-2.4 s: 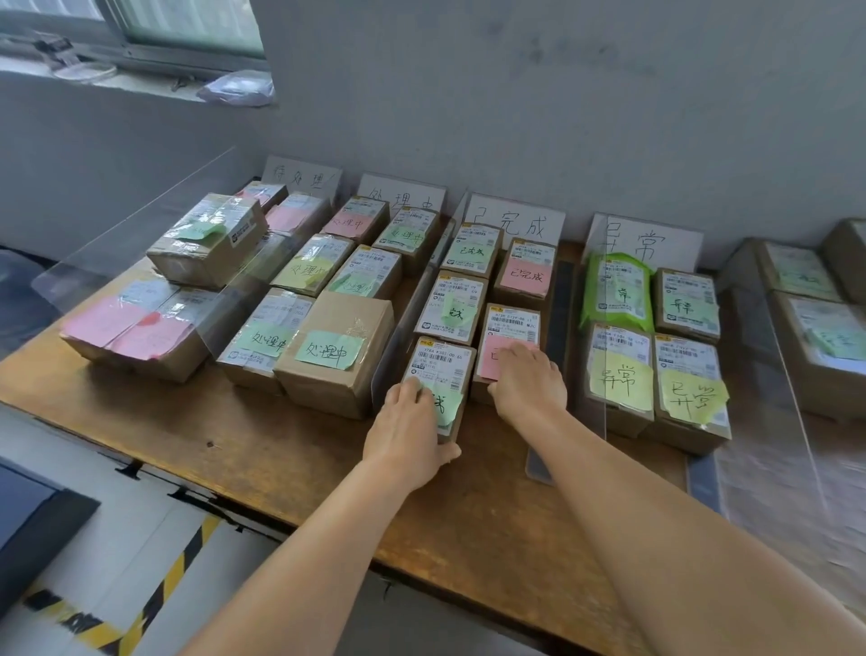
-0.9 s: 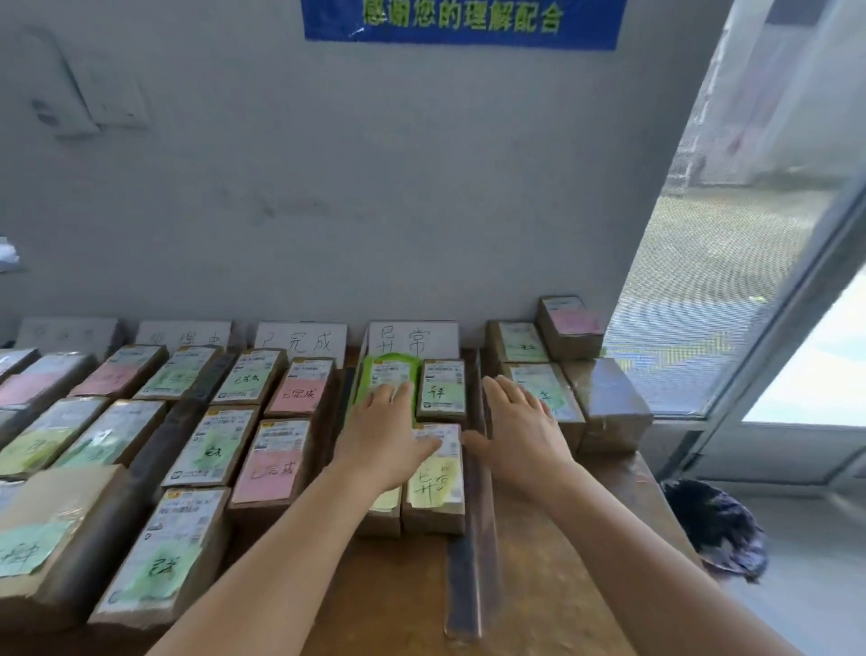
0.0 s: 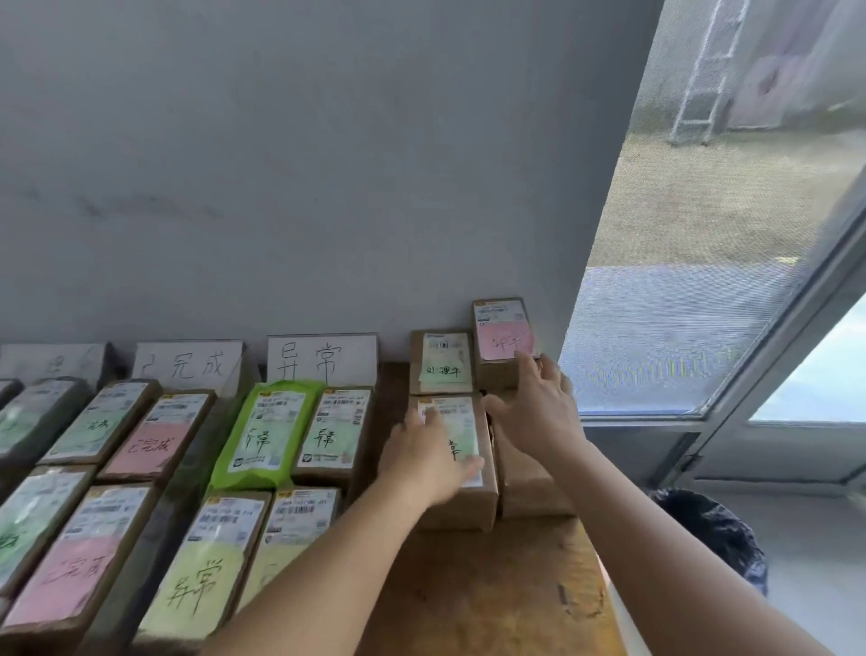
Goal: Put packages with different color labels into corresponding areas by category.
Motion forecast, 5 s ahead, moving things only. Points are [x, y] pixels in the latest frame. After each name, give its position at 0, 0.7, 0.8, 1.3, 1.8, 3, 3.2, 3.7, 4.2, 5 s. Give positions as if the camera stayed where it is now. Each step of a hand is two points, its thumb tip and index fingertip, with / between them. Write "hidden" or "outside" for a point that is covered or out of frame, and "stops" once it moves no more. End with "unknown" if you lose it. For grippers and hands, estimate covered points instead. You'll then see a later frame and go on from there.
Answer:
cardboard box with green 异常 note: [453, 453] [434, 445] [434, 444] [430, 454] [421, 418] outside outside outside outside outside
cardboard box with pink 异常 note: [503, 338] [498, 339] [497, 344] [502, 395] [532, 371] outside outside outside outside outside
left hand: [481, 454]/[432, 401] [483, 477]/[412, 418] [487, 484]/[411, 423] [486, 500]/[381, 460] [483, 478]/[368, 421] outside outside outside outside outside/[190, 636]
right hand: [485, 393]/[521, 348] [483, 365]/[522, 350] [480, 378]/[522, 356] [482, 462]/[537, 417] [499, 459]/[569, 401] outside outside outside outside outside/[300, 653]

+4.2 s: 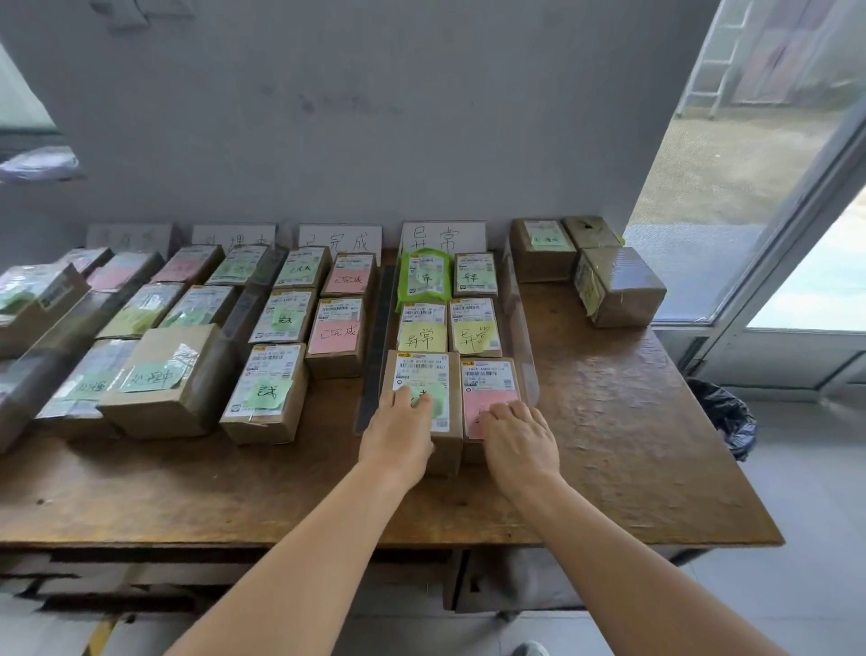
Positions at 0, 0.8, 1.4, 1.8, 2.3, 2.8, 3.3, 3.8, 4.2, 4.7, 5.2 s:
taped cardboard box with yellow 已完成 note: [620, 285] [620, 285] [620, 285] [624, 269] [602, 267] [609, 279] [633, 267] stops
cardboard box with green 处理中 note: [543, 248] [543, 248] [543, 248] [543, 248] [543, 248] [543, 248] [543, 248] [540, 240] [534, 242] [547, 274] [550, 276]
left hand: [429, 435]/[427, 388] [522, 353]/[496, 291] [630, 304]/[597, 267] [625, 306]/[587, 279] [606, 291]/[600, 264] [594, 308]/[577, 282] [583, 265]/[559, 241] [576, 253]/[536, 241] [573, 252]/[526, 241] [589, 287]/[537, 269] [594, 288]/[537, 268]
right hand: [485, 434]/[475, 412] [529, 357]/[559, 291] [637, 296]/[665, 261] [626, 290]/[650, 265] [615, 281]/[615, 304] [606, 281]/[622, 284] [611, 291]/[658, 259] [606, 291]/[628, 266] [607, 290]/[627, 269] [610, 289]/[630, 266] [613, 285]/[632, 265]

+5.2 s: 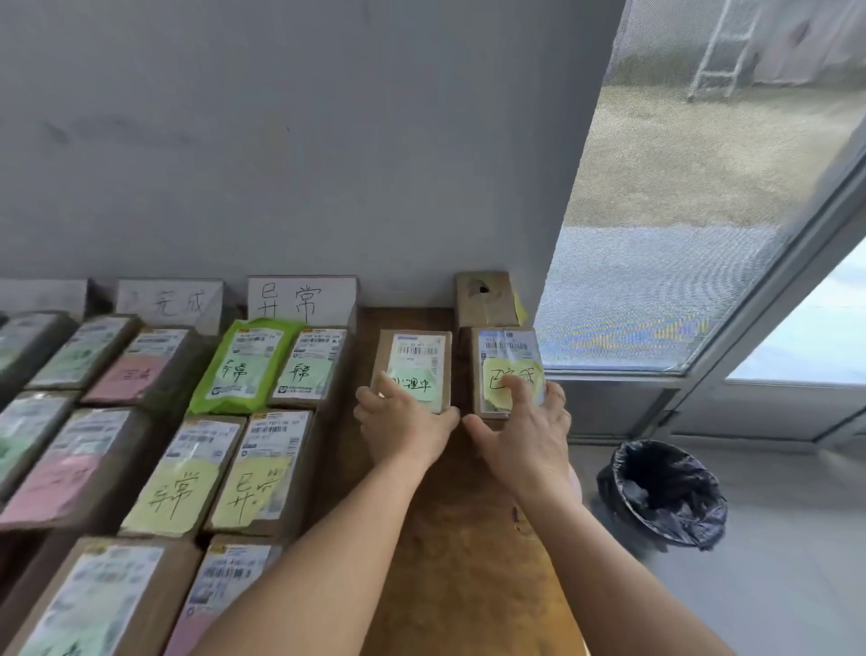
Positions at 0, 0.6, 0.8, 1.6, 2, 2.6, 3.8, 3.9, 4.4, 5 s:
taped cardboard box with yellow 已完成 note: [507, 373] [473, 366] [431, 378] outside outside outside outside outside outside outside
cardboard box with green 处理中 note: [413, 371] [359, 366] [288, 378] outside outside outside outside outside outside outside
left hand: [454, 404]/[377, 372] [405, 426]/[306, 371] [339, 460]/[219, 389] outside outside outside outside outside outside outside
right hand: [470, 412]/[506, 375] [421, 435]/[483, 383] [359, 466]/[438, 398] outside outside outside outside outside outside outside

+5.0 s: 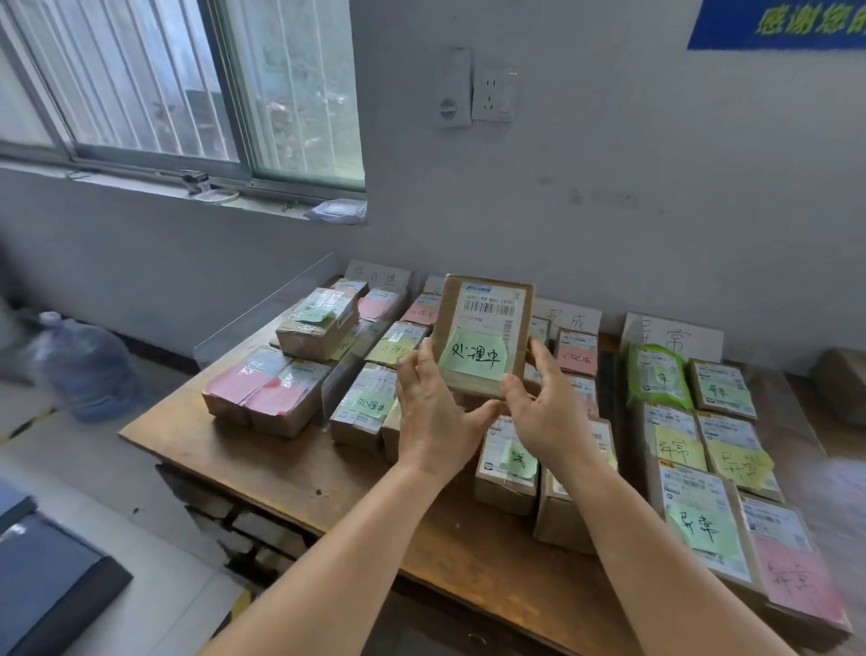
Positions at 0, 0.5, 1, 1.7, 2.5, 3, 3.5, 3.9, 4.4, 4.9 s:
cardboard box with green 处理中 note: [480, 335] [396, 299] [418, 297] [421, 331] [411, 329] stops
left hand: [505, 395]/[426, 333] [354, 325]/[340, 285] [383, 303]/[377, 286] [402, 333]/[394, 320] [472, 429]/[464, 361] [659, 493]/[653, 407] outside/[850, 405] outside outside outside/[864, 368]
right hand: [503, 371]/[529, 329] [386, 321]/[417, 293] [413, 305]/[437, 285] [422, 334]/[432, 324] [493, 430]/[524, 370] [691, 506]/[737, 437] outside outside outside outside

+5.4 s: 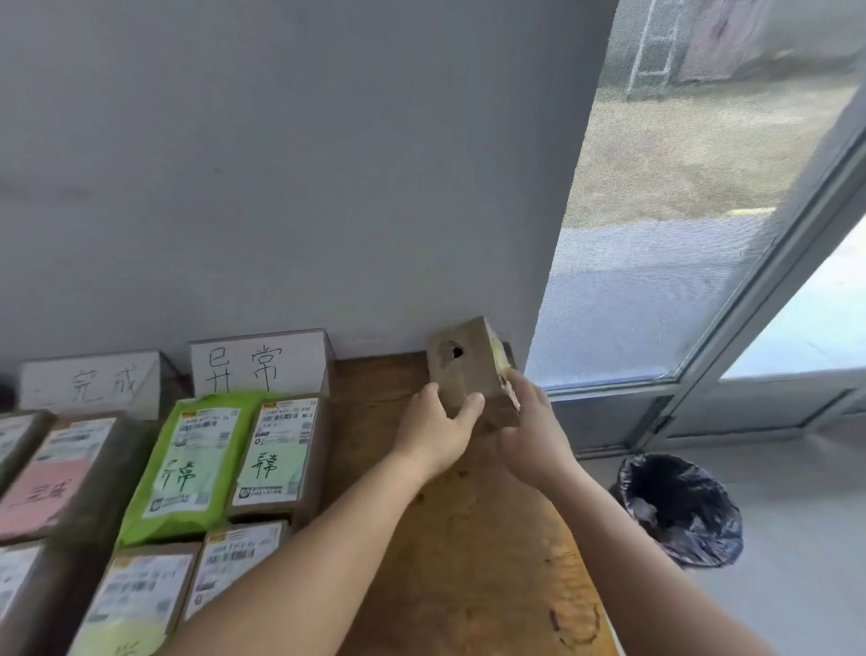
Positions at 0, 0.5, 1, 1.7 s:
small punctured box with yellow 已完成 note: [471, 371] [442, 407] [393, 377] outside
left hand: [477, 392]/[448, 386] [437, 436]/[399, 441] [356, 465]/[364, 431] outside
right hand: [512, 434]/[501, 369] [491, 481]/[464, 455] [420, 466]/[441, 405] outside

